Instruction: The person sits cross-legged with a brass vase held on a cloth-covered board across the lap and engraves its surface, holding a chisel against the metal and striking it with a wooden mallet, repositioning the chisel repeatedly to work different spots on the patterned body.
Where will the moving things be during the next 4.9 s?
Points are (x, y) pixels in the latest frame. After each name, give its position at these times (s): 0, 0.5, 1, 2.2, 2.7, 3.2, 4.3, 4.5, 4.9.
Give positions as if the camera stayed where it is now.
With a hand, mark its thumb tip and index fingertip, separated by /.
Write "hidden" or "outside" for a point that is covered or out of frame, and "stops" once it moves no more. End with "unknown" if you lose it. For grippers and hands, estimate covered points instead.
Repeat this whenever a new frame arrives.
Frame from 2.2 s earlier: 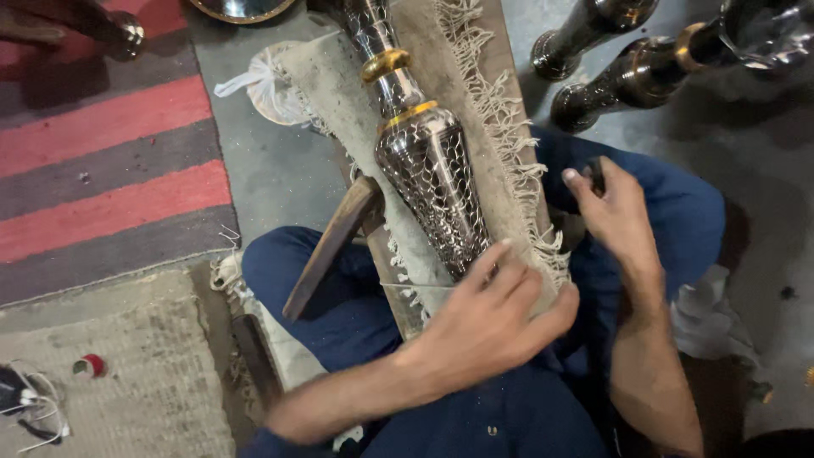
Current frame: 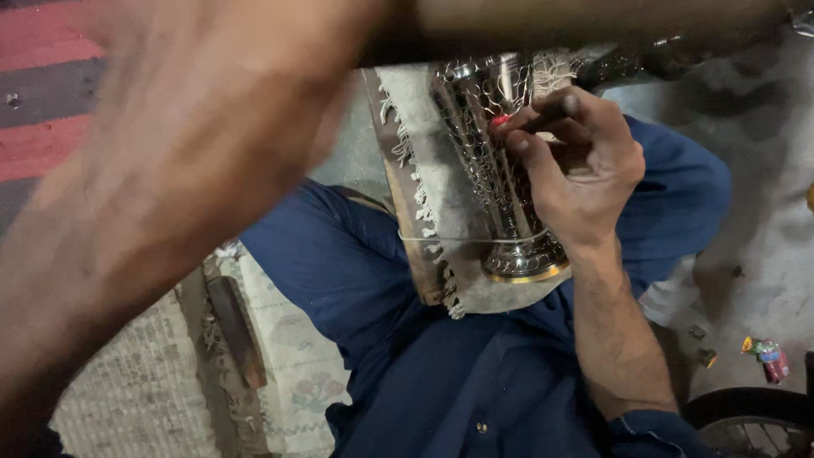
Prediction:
wooden mallet stick: (509, 23) (452, 35) (476, 29) (451, 34) (349, 78) (382, 94) (378, 47) (362, 45) (424, 40)
dark metal chisel: (547, 117) (550, 108) (553, 105) (548, 108) (607, 82) (552, 91) (537, 92) stops
left hand: (332, 42)/(367, 2) (329, 79)/(353, 13) (337, 55)/(350, 7) (334, 16)/(363, 3) (354, 131)/(332, 25) (395, 152)/(382, 89) (315, 97)/(305, 39) (337, 85)/(330, 26) (315, 61)/(327, 27)
right hand: (528, 129)/(561, 88) (524, 118)/(562, 88) (527, 113)/(563, 82) (524, 122)/(555, 87) (592, 96)/(612, 67) (532, 106)/(555, 83) (519, 105)/(551, 71) (514, 106)/(547, 74) (515, 105)/(544, 75)

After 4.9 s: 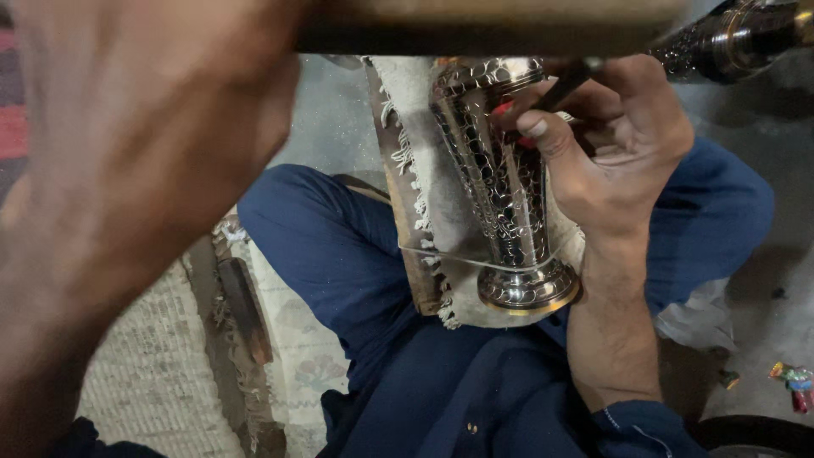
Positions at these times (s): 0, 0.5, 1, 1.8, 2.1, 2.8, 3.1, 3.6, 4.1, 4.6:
wooden mallet stick: (407, 25) (329, 15) (392, 26) (345, 17) (305, 147) (355, 97) (271, 82) (317, 83) (327, 85) (384, 70)
dark metal chisel: (557, 92) (553, 93) (547, 99) (590, 76) (624, 84) (531, 114) (516, 118) (530, 109) stops
left hand: (270, 51)/(280, 9) (306, 44)/outside (287, 34)/(316, 9) (292, 92)/outside (395, 196)/(366, 138) (340, 166)/(322, 66) (329, 130)/(330, 78) (310, 148)/(280, 46) (301, 136)/(309, 64) (302, 124)/(306, 26)
right hand: (527, 108)/(566, 71) (531, 110)/(571, 61) (525, 114)/(559, 67) (567, 99)/(598, 46) (604, 97)/(627, 64) (526, 129)/(535, 84) (516, 142)/(521, 95) (515, 129)/(535, 81) (515, 129)/(537, 83) (515, 129)/(526, 83)

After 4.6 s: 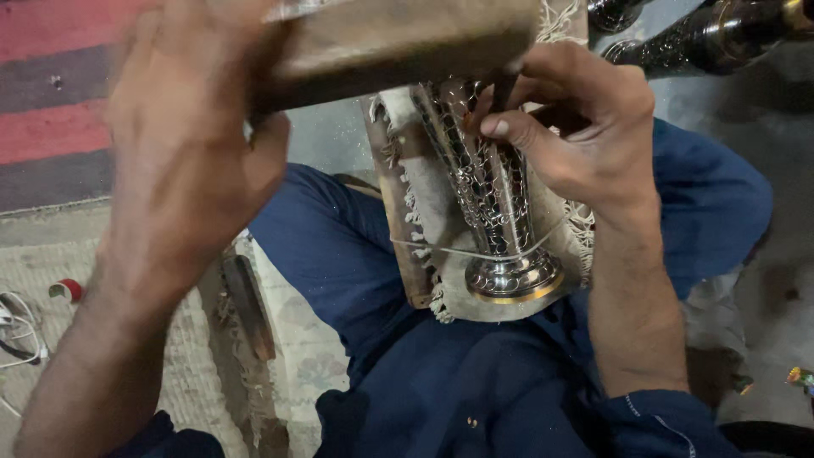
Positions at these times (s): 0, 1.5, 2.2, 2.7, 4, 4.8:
wooden mallet stick: (350, 53) (221, 103) (405, 14) (399, 7) (376, 11) outside
dark metal chisel: (501, 95) (560, 96) (534, 117) (541, 101) (528, 108) (546, 96)
left hand: (274, 110)/(264, 7) (358, 171)/(325, 95) (277, 23)/outside (296, 92)/outside (282, 34)/outside (260, 46)/outside
right hand: (492, 114)/(498, 65) (539, 121)/(558, 83) (514, 132)/(542, 94) (515, 123)/(551, 79) (506, 126)/(531, 84) (523, 120)/(545, 76)

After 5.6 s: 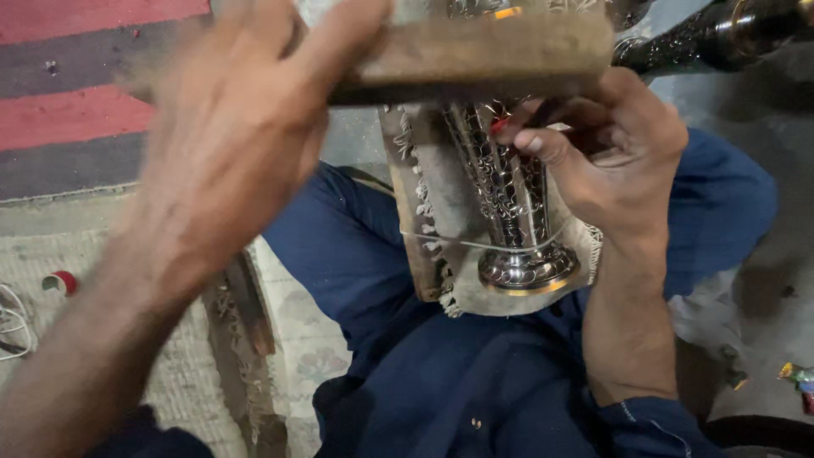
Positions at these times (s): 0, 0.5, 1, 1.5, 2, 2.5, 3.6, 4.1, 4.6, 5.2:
wooden mallet stick: (394, 64) (360, 49) (364, 49) (332, 32) (391, 34) (405, 18) (334, 117) (363, 112) (372, 115) (357, 101)
dark metal chisel: (541, 114) (545, 101) (549, 101) (546, 101) (543, 104) (541, 101) (508, 119) (515, 115) (526, 120) (528, 113)
left hand: (295, 87)/(350, 38) (295, 120)/(288, 18) (291, 74)/(305, 30) (306, 74)/(300, 14) (302, 50)/outside (282, 57)/outside (366, 176)/(345, 113) (312, 145)/(327, 85) (309, 150)/(291, 106) (313, 146)/(280, 87)
right hand: (523, 124)/(551, 78) (523, 116)/(556, 82) (524, 121)/(563, 77) (527, 111)/(557, 71) (520, 121)/(543, 82) (522, 122)/(543, 71) (502, 136)/(509, 98) (511, 136)/(516, 91) (521, 128)/(532, 103) (512, 125)/(529, 99)

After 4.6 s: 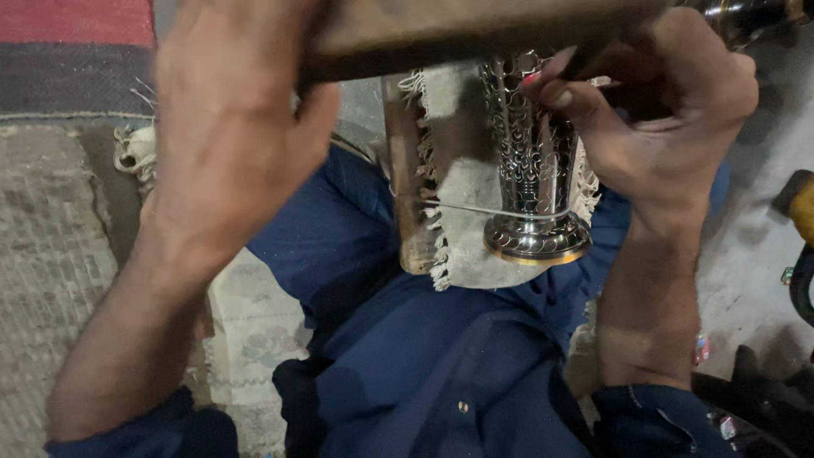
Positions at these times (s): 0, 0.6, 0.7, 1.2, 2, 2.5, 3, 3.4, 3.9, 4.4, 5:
wooden mallet stick: (407, 32) (387, 11) (418, 23) outside (368, 6) (273, 59) (378, 61) (349, 55) (387, 50) (348, 46) (317, 47)
dark metal chisel: (576, 66) (583, 57) (579, 63) (581, 57) (584, 54) (564, 72) (549, 81) (565, 69) (562, 71) (571, 67) (566, 74)
left hand: (310, 73)/outside (314, 70)/outside (304, 56)/outside (311, 42)/outside (279, 50)/outside (409, 155)/(378, 83) (310, 103)/(321, 7) (328, 123)/(305, 24) (318, 103)/(303, 16) (308, 91)/(324, 10) (319, 104)/(343, 1)
right hand: (565, 77)/(591, 45) (560, 71)/(589, 39) (565, 72)/(591, 30) (562, 71)/(591, 28) (566, 69)/(598, 35) (544, 99)/(557, 51) (545, 99)/(543, 55) (546, 92)/(570, 42) (561, 96)/(569, 47) (567, 85)/(568, 37) (549, 87)/(558, 48)

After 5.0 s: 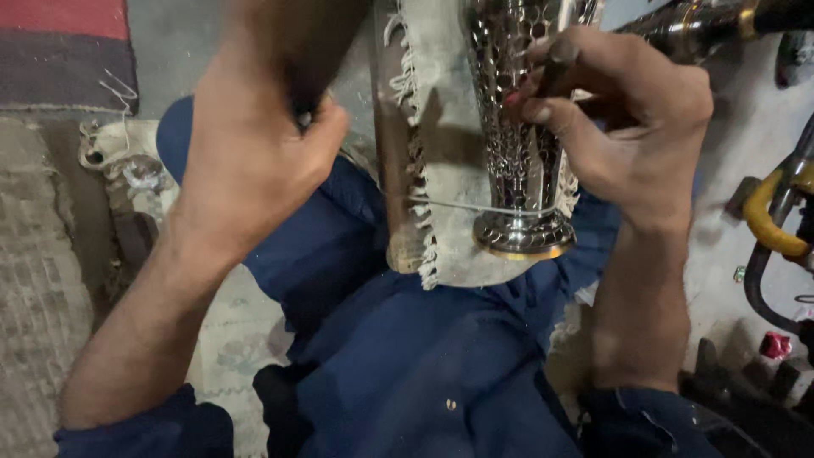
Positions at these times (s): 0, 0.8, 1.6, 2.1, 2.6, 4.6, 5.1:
wooden mallet stick: (318, 45) (339, 65) (332, 137) (332, 137) (344, 123) (523, 13) outside
dark metal chisel: (551, 79) (668, 70) (616, 53) (667, 98) (609, 89) (611, 82) (618, 77)
left hand: (316, 101)/(347, 1) (337, 150)/(313, 76) (523, 230)/(552, 213) (575, 253)/(590, 238) (345, 158)/(312, 96) outside (362, 29)/(363, 17)
right hand: (535, 91)/(544, 54) (647, 69)/(662, 42) (602, 40)/(604, 41) (670, 83)/(673, 74) (578, 98)/(616, 72) (570, 84)/(627, 71) (583, 100)/(640, 64)

